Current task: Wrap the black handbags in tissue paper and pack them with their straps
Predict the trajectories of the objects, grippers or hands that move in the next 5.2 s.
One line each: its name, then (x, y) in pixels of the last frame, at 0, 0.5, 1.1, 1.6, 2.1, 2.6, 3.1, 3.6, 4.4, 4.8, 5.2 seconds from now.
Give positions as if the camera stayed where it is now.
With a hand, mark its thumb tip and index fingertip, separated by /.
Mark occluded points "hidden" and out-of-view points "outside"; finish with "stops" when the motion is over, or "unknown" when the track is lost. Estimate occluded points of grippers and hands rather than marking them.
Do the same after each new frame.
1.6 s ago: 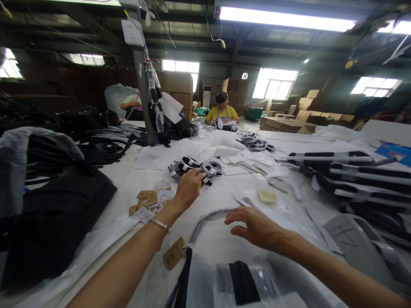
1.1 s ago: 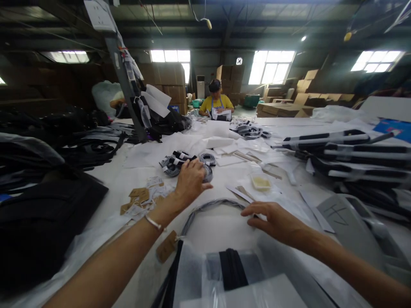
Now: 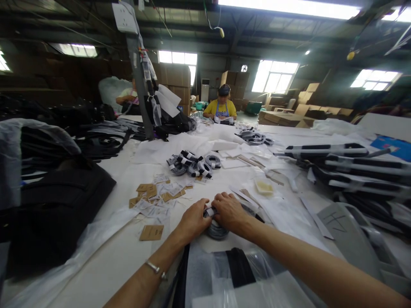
brown cardboard strip: (237, 193) (237, 194) (242, 179) (227, 230) (221, 228) (216, 216) (215, 217) (207, 197) hidden hidden (244, 196)
left hand: (210, 219)/(211, 202) (208, 217)/(211, 212) (209, 216)/(211, 213) (206, 211)/(210, 206) (209, 212)/(211, 207) (204, 194)/(205, 205) (212, 203)/(208, 206) (209, 202)/(203, 204) (212, 209)/(207, 203) (212, 211)/(207, 200) (209, 217)/(211, 205)
right hand: (216, 215)/(213, 208) (243, 195)/(242, 195) (238, 188)/(238, 189) (224, 229)/(221, 232) (218, 220)/(215, 223) (216, 207)/(209, 206) (214, 209)/(204, 206) (212, 209)/(211, 211) (212, 208)/(213, 205) (213, 206)/(218, 204) (213, 208)/(216, 204)

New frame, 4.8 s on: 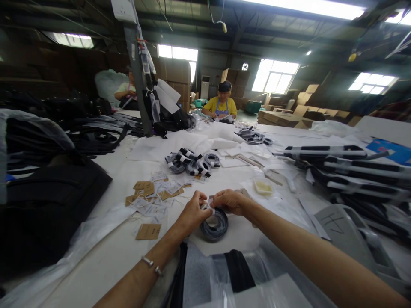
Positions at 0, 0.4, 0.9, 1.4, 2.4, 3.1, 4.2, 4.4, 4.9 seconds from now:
brown cardboard strip: hidden (244, 196) (250, 213) (248, 198) stops
piece of clear tape: hidden hidden hidden hidden hidden hidden outside (241, 204) (209, 209)
left hand: (211, 211)/(207, 199) (208, 217)/(211, 205) (209, 217)/(210, 209) (209, 214)/(206, 207) (211, 211)/(206, 207) (216, 211)/(207, 207) (209, 209)/(204, 206) stops
right hand: (212, 206)/(218, 203) (212, 208)/(216, 204) (213, 208)/(216, 206) (213, 205)/(206, 206) (271, 217)/(258, 202) outside outside/(370, 201) (248, 197)/(245, 194) (208, 209)/(213, 203)

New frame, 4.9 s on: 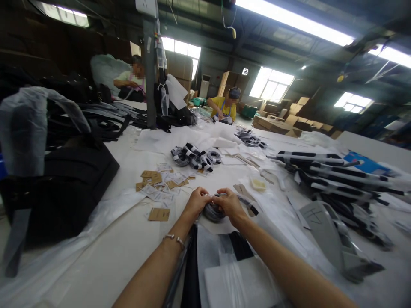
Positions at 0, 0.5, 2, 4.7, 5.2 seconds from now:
black handbag with gold clasp: (67, 188) (67, 188) (67, 188) (70, 191) (54, 185)
right hand: (213, 197)/(217, 193) (212, 200)/(217, 199) outside unknown

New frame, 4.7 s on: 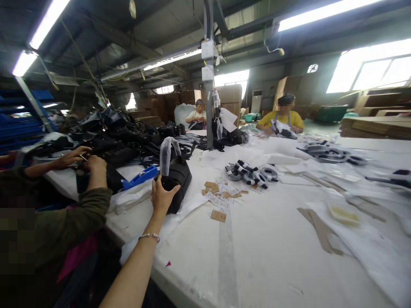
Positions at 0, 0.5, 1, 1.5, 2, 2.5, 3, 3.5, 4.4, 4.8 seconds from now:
black handbag with gold clasp: (176, 185) (172, 181) (201, 189) (294, 257) (308, 278) (293, 268) (288, 275) stops
left hand: (177, 185)/(160, 176) (166, 176)/(156, 170) (190, 168)/(174, 162) outside/(409, 275) (288, 277)/(292, 240) (275, 281)/(272, 261) (287, 261)/(294, 264) (282, 258)/(289, 266) (284, 260)/(281, 263) (291, 264)/(293, 269)

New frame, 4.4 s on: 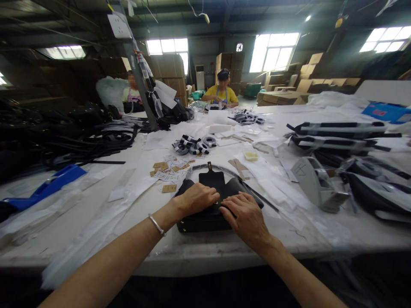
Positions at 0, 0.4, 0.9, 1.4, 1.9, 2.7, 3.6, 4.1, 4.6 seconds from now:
left hand: (213, 198)/(211, 201) (216, 198)/(218, 200) (212, 201)/(214, 202) (214, 201)/(217, 202) (214, 196)/(215, 201) (217, 193)/(214, 196) (196, 200)/(197, 202) (212, 199)/(216, 200) (214, 198)/(214, 201)

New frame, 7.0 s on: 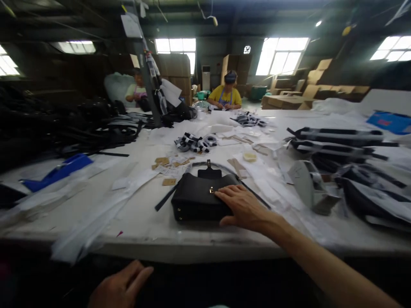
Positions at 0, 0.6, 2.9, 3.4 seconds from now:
black handbag with gold clasp: (209, 197) (212, 200) (205, 172) hidden
right hand: (218, 222)/(213, 194) (223, 208)/(212, 200) (160, 143)/(159, 141) (164, 136)/(165, 139)

